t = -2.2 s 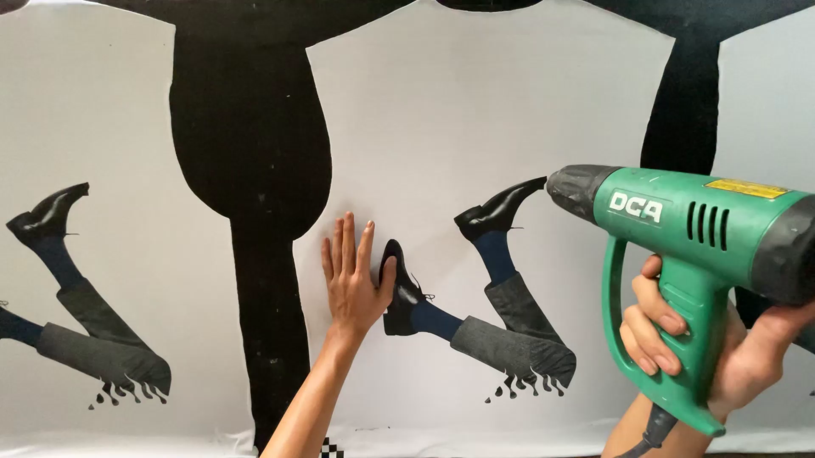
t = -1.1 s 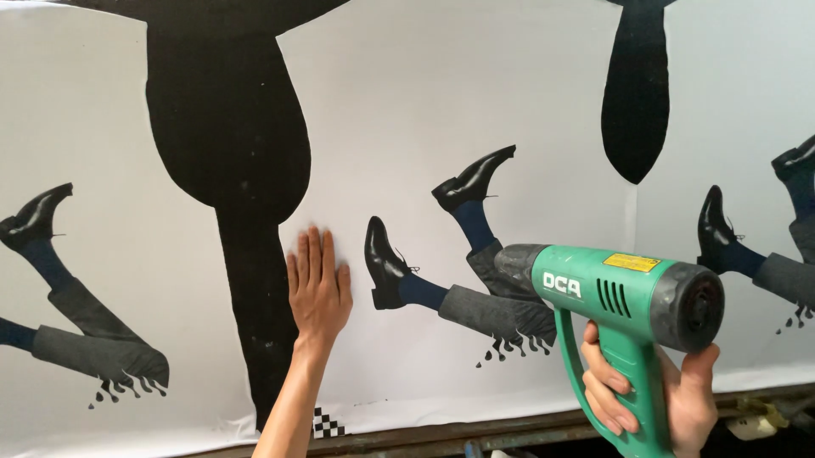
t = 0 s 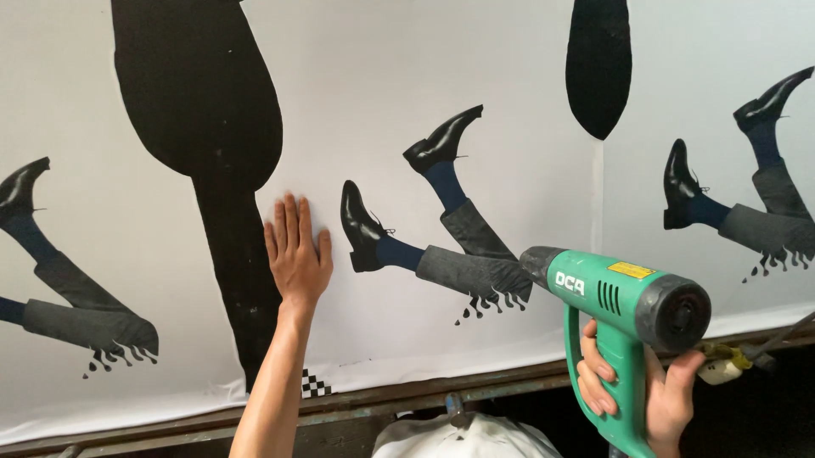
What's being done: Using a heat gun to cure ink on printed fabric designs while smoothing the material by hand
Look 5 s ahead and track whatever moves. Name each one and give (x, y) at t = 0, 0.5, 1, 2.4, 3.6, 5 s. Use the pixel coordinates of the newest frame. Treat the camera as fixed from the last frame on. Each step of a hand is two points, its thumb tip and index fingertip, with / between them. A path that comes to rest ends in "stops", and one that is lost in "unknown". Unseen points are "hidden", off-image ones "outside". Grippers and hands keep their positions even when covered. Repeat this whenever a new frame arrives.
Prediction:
green DCA heat gun: (614, 310) (614, 322) (580, 350) (566, 316) (567, 297) (516, 377)
left hand: (323, 229)/(301, 200) (317, 228)/(296, 198) (320, 227)/(300, 198) (343, 237)/(320, 203) (339, 242)/(312, 209) (269, 252)/(243, 221)
right hand: (702, 357)/(584, 336) (694, 367)/(588, 346) (659, 388)/(561, 376) (645, 364)/(539, 341) (654, 346)/(535, 320) (594, 420)/(528, 376)

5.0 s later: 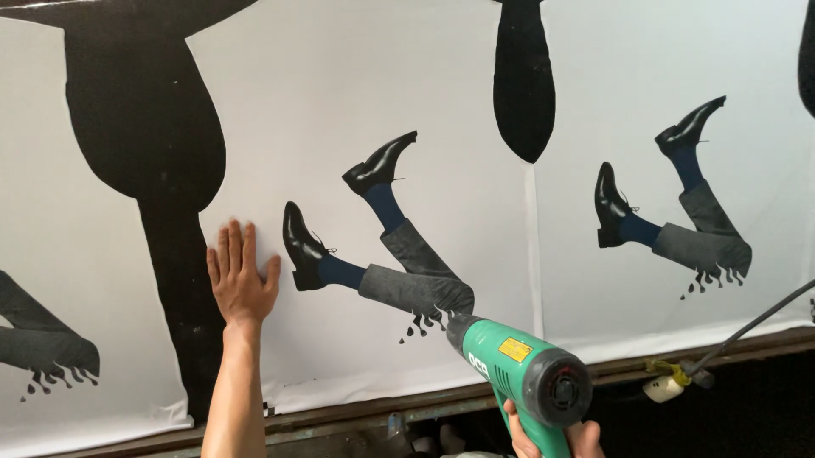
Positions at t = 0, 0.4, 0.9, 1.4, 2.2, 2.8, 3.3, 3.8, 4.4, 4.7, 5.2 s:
green DCA heat gun: (520, 379) (550, 361) (531, 330) (518, 272) (487, 241) (490, 271) (487, 300) (480, 323) (498, 327) (497, 313) (495, 271)
left hand: (274, 255)/(248, 225) (240, 250)/(209, 220) (280, 219)/(256, 188) (308, 220)/(290, 188) (307, 220)/(289, 189) (314, 222)/(292, 190) stops
right hand: (597, 422)/(531, 378) (629, 410)/(529, 382) (604, 382)/(507, 352) (561, 311)/(495, 299) (517, 281)/(466, 266) (523, 314)/(469, 297) (519, 339)/(467, 323) (512, 360)/(464, 346) (526, 369)/(480, 349) (526, 354)/(477, 336) (526, 317)/(470, 297)

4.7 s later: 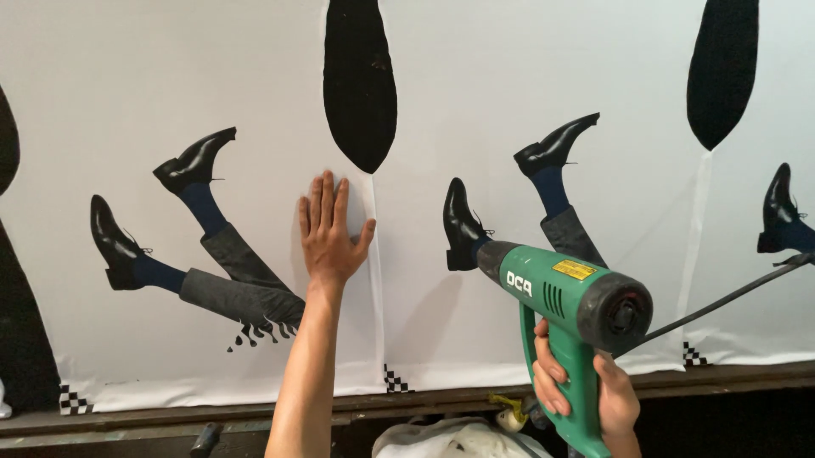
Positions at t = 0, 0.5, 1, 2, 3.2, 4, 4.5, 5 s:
green DCA heat gun: (562, 313) (568, 269) (568, 231) (554, 326) (587, 293) (580, 253) (589, 299) (583, 325)
right hand: (596, 356)/(537, 336) (603, 317)/(536, 295) (602, 282)/(533, 258) (596, 367)/(529, 347) (627, 339)/(556, 316) (620, 301)/(546, 276) (625, 348)/(561, 321) (623, 366)/(561, 349)

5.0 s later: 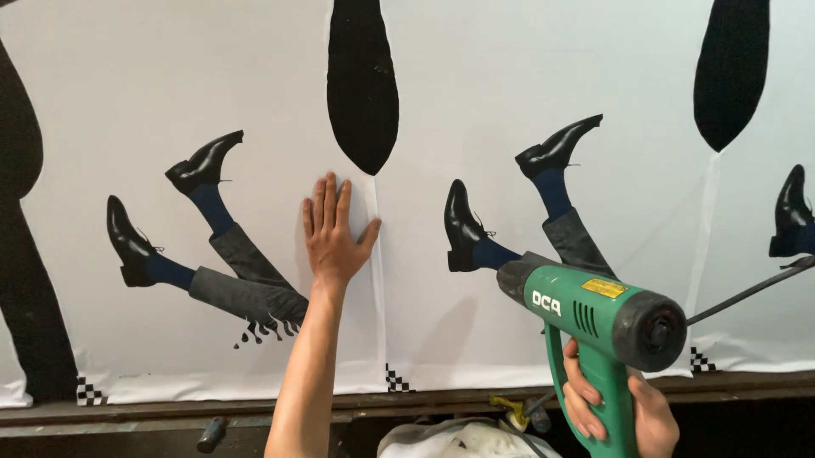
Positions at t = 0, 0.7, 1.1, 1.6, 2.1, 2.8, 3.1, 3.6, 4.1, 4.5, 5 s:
green DCA heat gun: (591, 331) (629, 326) (635, 341) (637, 374) (654, 328) (652, 361) (654, 370) (671, 363) (639, 381) (658, 368) (652, 378)
left hand: (376, 216)/(346, 183) (375, 216)/(345, 182) (376, 212)/(347, 178) (371, 215)/(342, 181) (449, 250)/(432, 217) (441, 250)/(434, 219) (452, 262)/(443, 229) (456, 262)/(451, 229) (453, 259)/(447, 227) stops
right hand: (631, 374)/(567, 354) (673, 372)/(597, 348) (680, 387)/(606, 365) (685, 418)/(610, 395) (695, 381)/(621, 353) (699, 408)/(621, 383) (701, 417)/(625, 395) (714, 413)/(638, 384) (681, 423)/(618, 407) (691, 415)/(631, 391) (693, 423)/(627, 400)

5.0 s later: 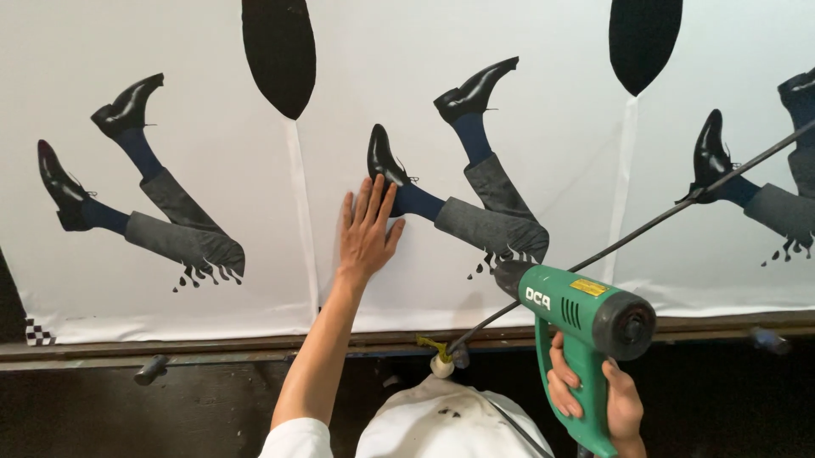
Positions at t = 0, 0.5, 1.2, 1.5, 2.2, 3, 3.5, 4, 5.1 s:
green DCA heat gun: (576, 324) (585, 317) (608, 316) (621, 309) (607, 292) (582, 253) (582, 215) (565, 175) (575, 95)
left hand: (401, 217)/(392, 184) (398, 214)/(386, 181) (402, 206)/(388, 173) (401, 207)/(387, 173) (392, 192)/(371, 159) (392, 181)/(369, 146) stops
right hand: (606, 362)/(553, 346) (610, 356)/(561, 339) (625, 354)/(582, 338) (638, 348)/(593, 329) (637, 333)/(573, 313) (612, 295)/(551, 274) (610, 259)/(550, 240) (596, 218)/(532, 204) (603, 145)/(549, 160)

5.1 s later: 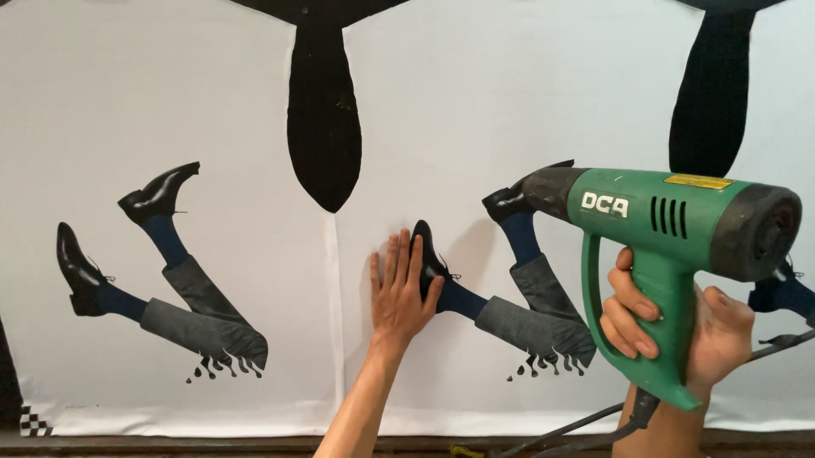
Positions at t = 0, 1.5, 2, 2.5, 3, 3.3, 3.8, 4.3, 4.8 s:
green DCA heat gun: (667, 239) (717, 220) (690, 256) (671, 274) (715, 215) (691, 223) (655, 258) (655, 281) (701, 244)
right hand: (709, 298)/(639, 297) (750, 278)/(667, 247) (726, 316)/(648, 280) (717, 331)/(632, 299) (742, 271)/(663, 239) (721, 279)/(642, 248) (696, 319)/(611, 284) (694, 337)/(615, 304) (724, 300)/(651, 269)

